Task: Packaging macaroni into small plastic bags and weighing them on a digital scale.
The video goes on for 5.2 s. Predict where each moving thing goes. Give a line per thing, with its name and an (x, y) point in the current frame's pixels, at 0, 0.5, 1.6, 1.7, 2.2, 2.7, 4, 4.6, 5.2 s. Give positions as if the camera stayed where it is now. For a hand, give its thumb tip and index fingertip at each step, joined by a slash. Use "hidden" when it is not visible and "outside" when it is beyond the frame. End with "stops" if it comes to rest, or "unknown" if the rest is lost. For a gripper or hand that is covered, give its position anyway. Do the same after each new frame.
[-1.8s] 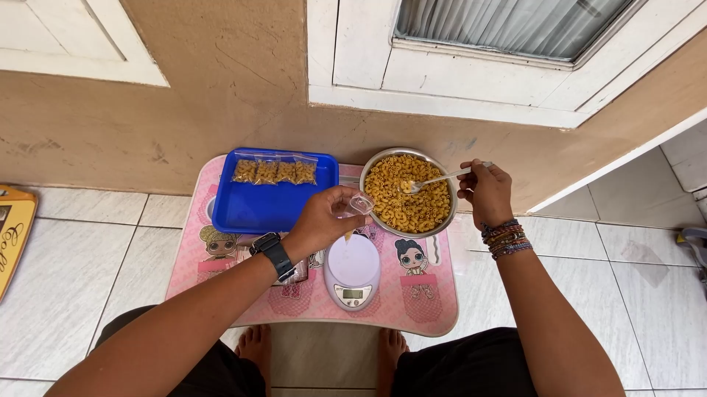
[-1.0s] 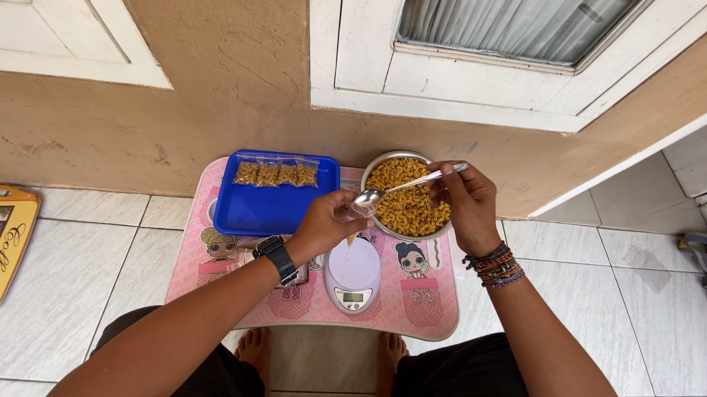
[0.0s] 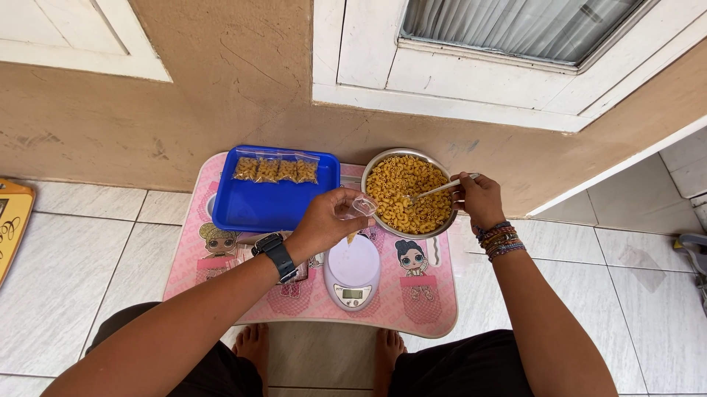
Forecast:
long metal spoon: (437, 189) (444, 181) (403, 187) (419, 176) (439, 188) (436, 188) (418, 180) (442, 197) (439, 191)
right hand: (465, 174)/(453, 179) (482, 168)/(468, 172) (441, 167)/(426, 169) (461, 159)/(445, 160) (469, 173)/(458, 178) (467, 174)/(455, 179) (458, 161)/(441, 163) (468, 176)/(459, 183) (471, 173)/(458, 179)

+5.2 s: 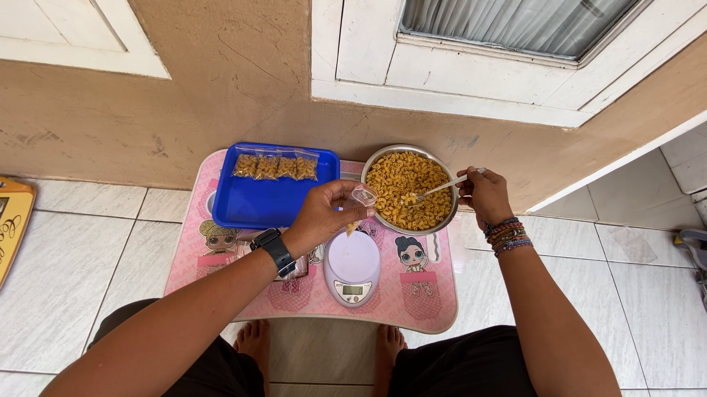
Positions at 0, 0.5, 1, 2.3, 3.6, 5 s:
long metal spoon: (441, 186) (440, 174) (409, 182) (435, 184) (404, 184) (442, 181)
right hand: (473, 168)/(460, 175) (475, 157)/(460, 163) (446, 159)/(430, 164) (462, 171)/(451, 176) (439, 165)/(424, 167) (472, 169)/(459, 173)

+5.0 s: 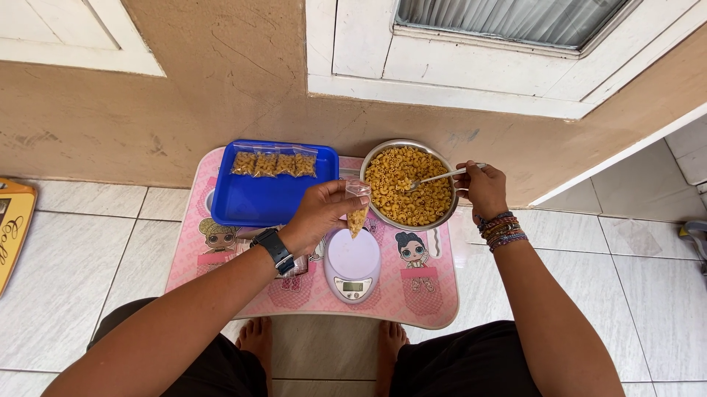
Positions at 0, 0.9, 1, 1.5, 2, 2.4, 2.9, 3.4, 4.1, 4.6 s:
long metal spoon: (442, 175) (427, 170) (419, 173) (423, 168) (436, 183) (432, 185) (433, 179) (432, 167) (420, 165) (447, 171)
left hand: (365, 202)/(359, 188) (369, 218)/(361, 191) (369, 218)/(361, 191) (366, 214)/(359, 189) (366, 213)/(358, 188) (366, 214)/(358, 189) (366, 215)/(358, 190) (368, 217)/(360, 191) (359, 205)/(358, 191) (362, 214)/(367, 190)
right hand: (472, 163)/(459, 167) (464, 153)/(448, 157) (454, 154)/(439, 158) (463, 147)/(447, 151) (465, 167)/(455, 172) (459, 169)/(449, 175) (466, 162)/(453, 168) (471, 152)/(455, 157) (460, 148)/(445, 150) (479, 160)/(469, 162)

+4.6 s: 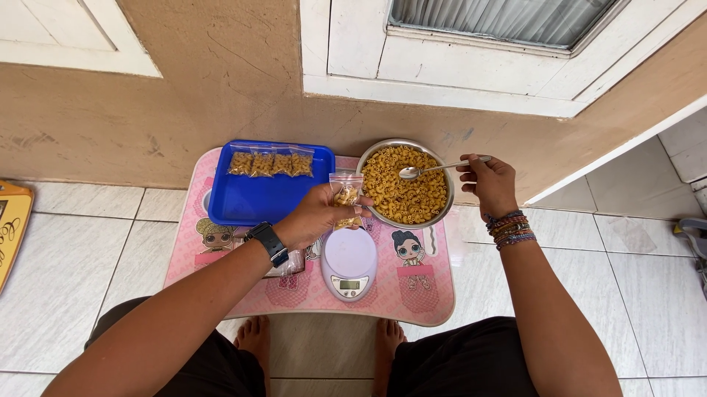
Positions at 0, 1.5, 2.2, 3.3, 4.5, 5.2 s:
long metal spoon: (442, 167) (408, 196) stops
small clear zip bag of macaroni: (347, 202) (350, 210) (364, 209) (349, 250) stops
left hand: (359, 211)/(363, 187) (361, 223)/(369, 205) (366, 230)/(367, 217) (341, 197)/(334, 186) (339, 208)/(333, 190) (331, 209)/(323, 192)
right hand: (474, 156)/(465, 159) (391, 190)/(394, 170) (384, 200)/(385, 195) (364, 231)/(363, 228) (362, 233)/(356, 230) (377, 216)/(372, 213)

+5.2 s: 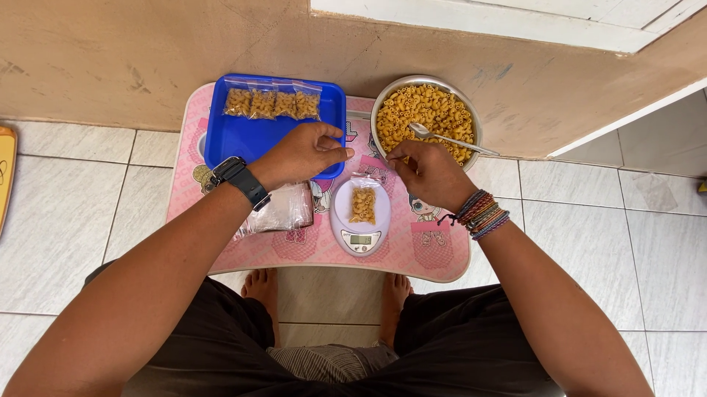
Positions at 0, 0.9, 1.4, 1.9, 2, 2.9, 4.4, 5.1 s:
small clear zip bag of macaroni: (363, 201) (363, 201) (363, 201) (363, 201) (363, 201) (363, 195) (358, 174) (372, 172)
left hand: (347, 153)/(337, 134) (353, 161)/(341, 140) (352, 162)/(341, 142) (348, 153)/(336, 133) (345, 148)/(332, 129) (322, 118)/(316, 108) (374, 174)/(383, 162) (382, 164)/(386, 152)
right hand: (398, 163)/(392, 159) (403, 168)/(399, 160) (401, 168)/(398, 161) (415, 157)/(413, 149) (422, 152)/(419, 144) (389, 183)/(367, 167) (389, 161)/(383, 152) (400, 145)/(401, 136)

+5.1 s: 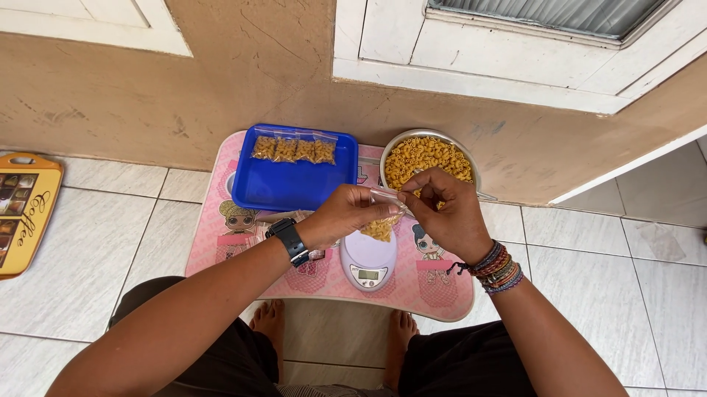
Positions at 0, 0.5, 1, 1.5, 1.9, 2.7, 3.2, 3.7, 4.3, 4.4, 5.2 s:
small clear zip bag of macaroni: (381, 218) (385, 216) (383, 211) (386, 213) (384, 216) (382, 220) (386, 223) (388, 227) (388, 215) (389, 199) (352, 161)
left hand: (391, 212)/(394, 201) (395, 215)/(401, 206) (387, 212)/(392, 198) (393, 212)/(397, 198) (392, 209)/(397, 203) (393, 214)/(398, 207) (396, 216)/(401, 210) (393, 227)/(397, 222) (397, 221)/(404, 208) (390, 201)/(396, 187) (352, 159)/(360, 154)
right hand: (406, 195)/(407, 188) (408, 196)/(409, 187) (404, 198)/(407, 193) (404, 197)/(404, 198) (407, 204)/(407, 196) (399, 204)/(399, 201) (394, 207)/(393, 204) (384, 212)/(385, 207) (397, 196)/(405, 176) (417, 182)/(426, 160) (454, 171)/(464, 145)

